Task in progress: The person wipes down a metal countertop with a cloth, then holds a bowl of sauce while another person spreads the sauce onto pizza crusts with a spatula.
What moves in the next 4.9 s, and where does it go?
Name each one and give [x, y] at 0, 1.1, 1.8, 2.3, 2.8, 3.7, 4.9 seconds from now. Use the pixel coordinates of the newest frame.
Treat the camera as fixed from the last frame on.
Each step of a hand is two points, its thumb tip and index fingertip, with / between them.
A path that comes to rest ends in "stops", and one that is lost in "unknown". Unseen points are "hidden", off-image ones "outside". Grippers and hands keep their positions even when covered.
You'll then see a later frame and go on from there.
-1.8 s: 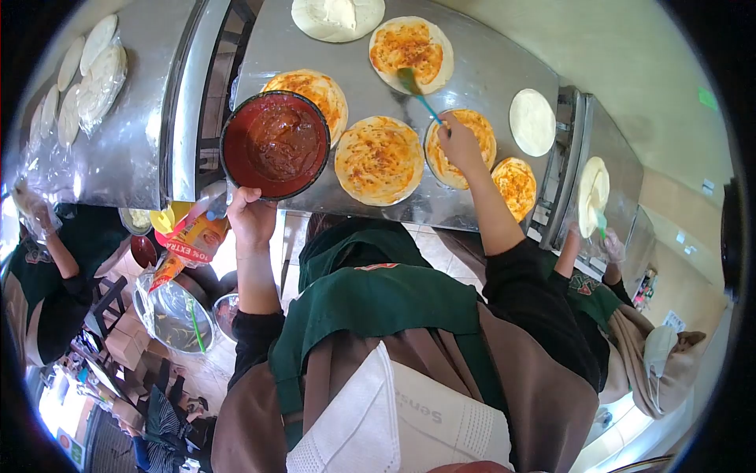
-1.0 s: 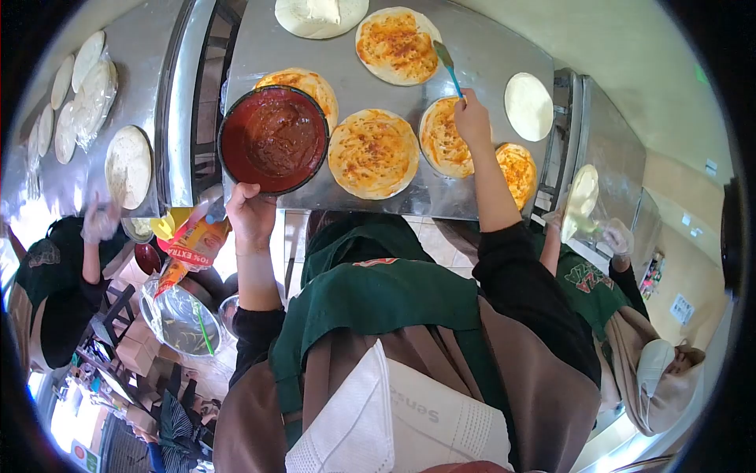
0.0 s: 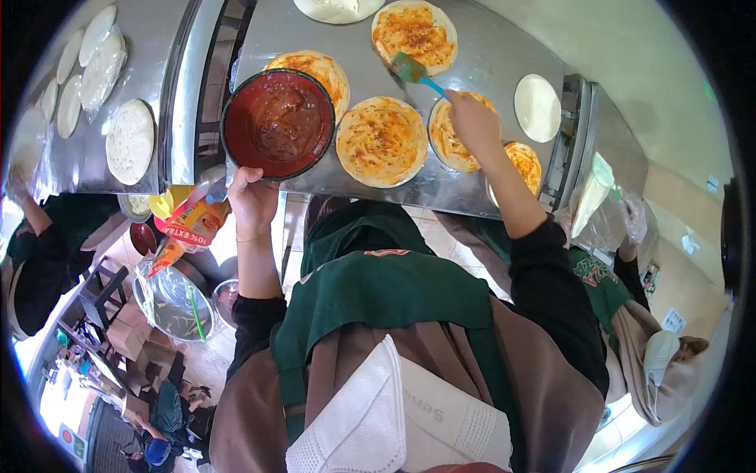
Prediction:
red and black bowl of sauce: [278, 124] [269, 127] [251, 137] [268, 126] [285, 119] [294, 117] [276, 118]
blue spatula: [429, 82] [390, 80] [388, 94] [444, 111] [443, 107] [409, 76] [437, 28]
left hand: [255, 172]/[255, 137] [246, 176]/[245, 144] [229, 186]/[229, 152] [243, 176]/[243, 141] [261, 170]/[260, 135] [270, 166]/[268, 130] [256, 167]/[255, 132]
right hand: [454, 108]/[451, 94] [409, 112]/[406, 104] [388, 125]/[389, 117] [443, 142]/[442, 133] [460, 132]/[460, 127] [430, 102]/[430, 92] [447, 53]/[447, 40]

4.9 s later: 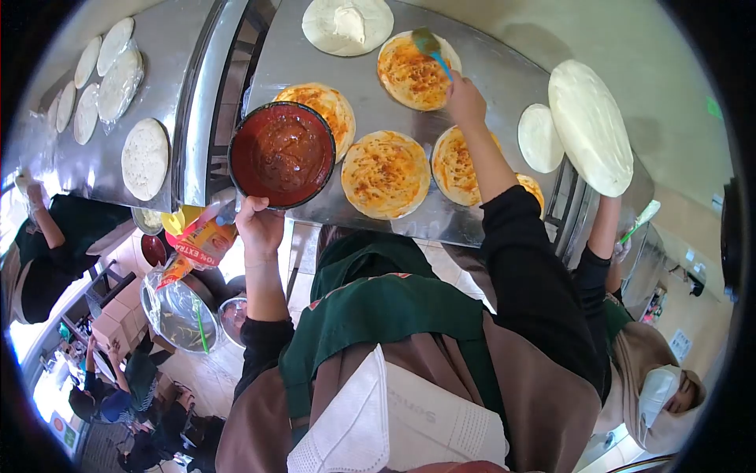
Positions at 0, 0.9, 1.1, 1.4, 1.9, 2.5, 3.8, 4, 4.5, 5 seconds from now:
red and black bowl of sauce: [281, 155] [290, 143] [293, 143] [294, 152] [309, 143] [309, 140] [308, 139] [312, 138] [313, 143] [311, 151]
blue spatula: [441, 61] [468, 101] [457, 71] [419, 61] [457, 44] [491, 91] [457, 79] [451, 82] [421, 76] [419, 81]
left hand: [261, 202]/[261, 167] [265, 189]/[267, 152] [268, 190]/[270, 153] [269, 196]/[271, 160] [283, 188]/[287, 154] [281, 185]/[286, 149] [280, 183]/[285, 145] [283, 183]/[287, 145] [284, 188]/[289, 151] [284, 197]/[287, 157]
right hand: [450, 87]/[450, 74] [470, 124]/[473, 117] [458, 97]/[463, 91] [437, 80]/[437, 73] [472, 61]/[469, 55] [518, 93]/[516, 95] [464, 110]/[464, 103] [466, 107]/[467, 100] [444, 98]/[444, 89] [446, 98]/[442, 90]

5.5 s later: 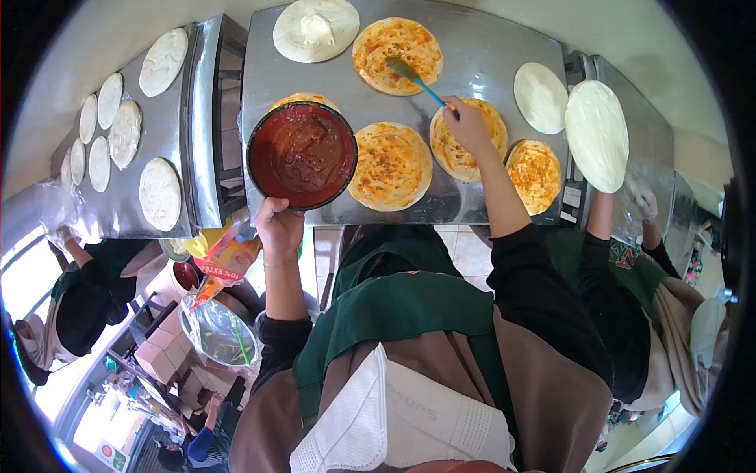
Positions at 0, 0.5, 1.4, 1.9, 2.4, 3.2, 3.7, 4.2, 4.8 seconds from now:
red and black bowl of sauce: [301, 155] [297, 161] [283, 165] [267, 168] [248, 178] [252, 128] [261, 144] [225, 184] [223, 189]
blue spatula: [423, 85] [413, 101] [453, 83] [430, 127] [399, 125] [343, 119] [283, 186] [246, 220] [244, 225]
left hand: [278, 201]/[279, 166] [276, 208]/[277, 173] [262, 212]/[264, 176] [249, 215]/[247, 179] [234, 222]/[233, 185] [246, 162]/[241, 142] [251, 182]/[256, 156] [221, 225]/[221, 196] [219, 229]/[219, 198]
right hand: [446, 109]/[444, 100] [434, 125]/[430, 115] [468, 102]/[468, 98] [444, 152]/[439, 145] [419, 157]/[420, 148] [374, 141]/[363, 136] [289, 192]/[281, 202] [324, 57]/[325, 57] [305, 30]/[322, 24]

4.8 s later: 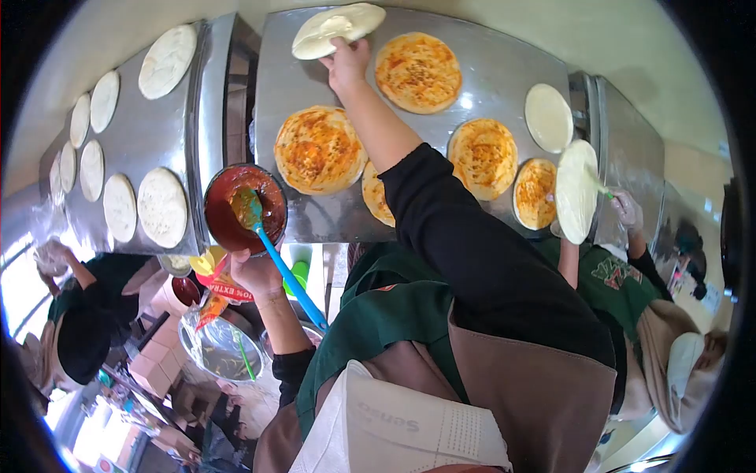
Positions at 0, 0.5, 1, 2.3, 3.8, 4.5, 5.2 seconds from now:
red and black bowl of sauce: [246, 209] [261, 190] [289, 175] [278, 177] [263, 182] [251, 199] [247, 170]
blue spatula: [270, 248] [283, 238] [307, 223] [302, 227] [291, 228] [281, 244] [282, 203]
pizza crust with a dollop of white spread: [338, 30] [449, 30] [498, 63] stops
pizza crust spread with red sauce: [418, 72] [418, 72] [418, 72] [416, 75] [376, 66] [313, 62] [306, 67]
left hand: [244, 253]/[240, 218] [256, 238]/[249, 198] [281, 221]/[276, 179] [267, 224]/[263, 188] [255, 231]/[252, 198] [247, 246]/[241, 214] [249, 211]/[236, 197]
right hand: [335, 40]/[351, 34] [475, 50]/[476, 34] [508, 87]/[506, 83] [450, 41]/[456, 47] [429, 25]/[418, 42] [354, 15]/[361, 33] [285, 209]/[307, 199]

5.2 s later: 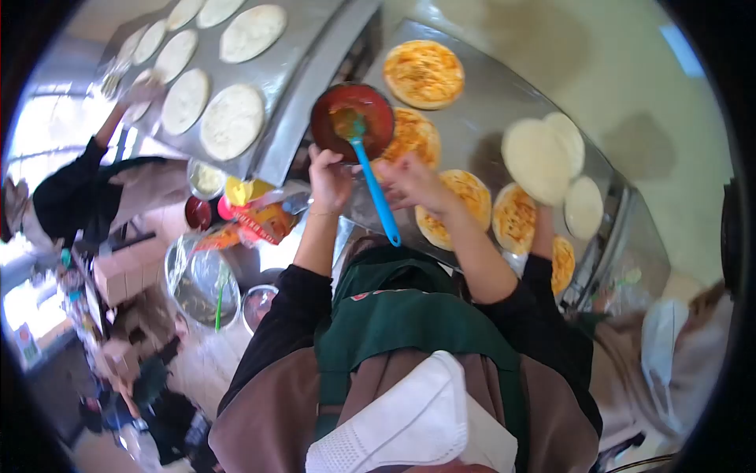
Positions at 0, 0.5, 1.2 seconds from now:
red and black bowl of sauce: [352, 123] [379, 140] [439, 151]
blue spatula: [366, 166] [405, 167] [451, 194]
left hand: [335, 156]/[328, 141] [358, 166]/[348, 140] [414, 161]/[411, 128]
right hand: [382, 165]/[395, 171] [421, 203]/[425, 190] [459, 215]/[456, 210]

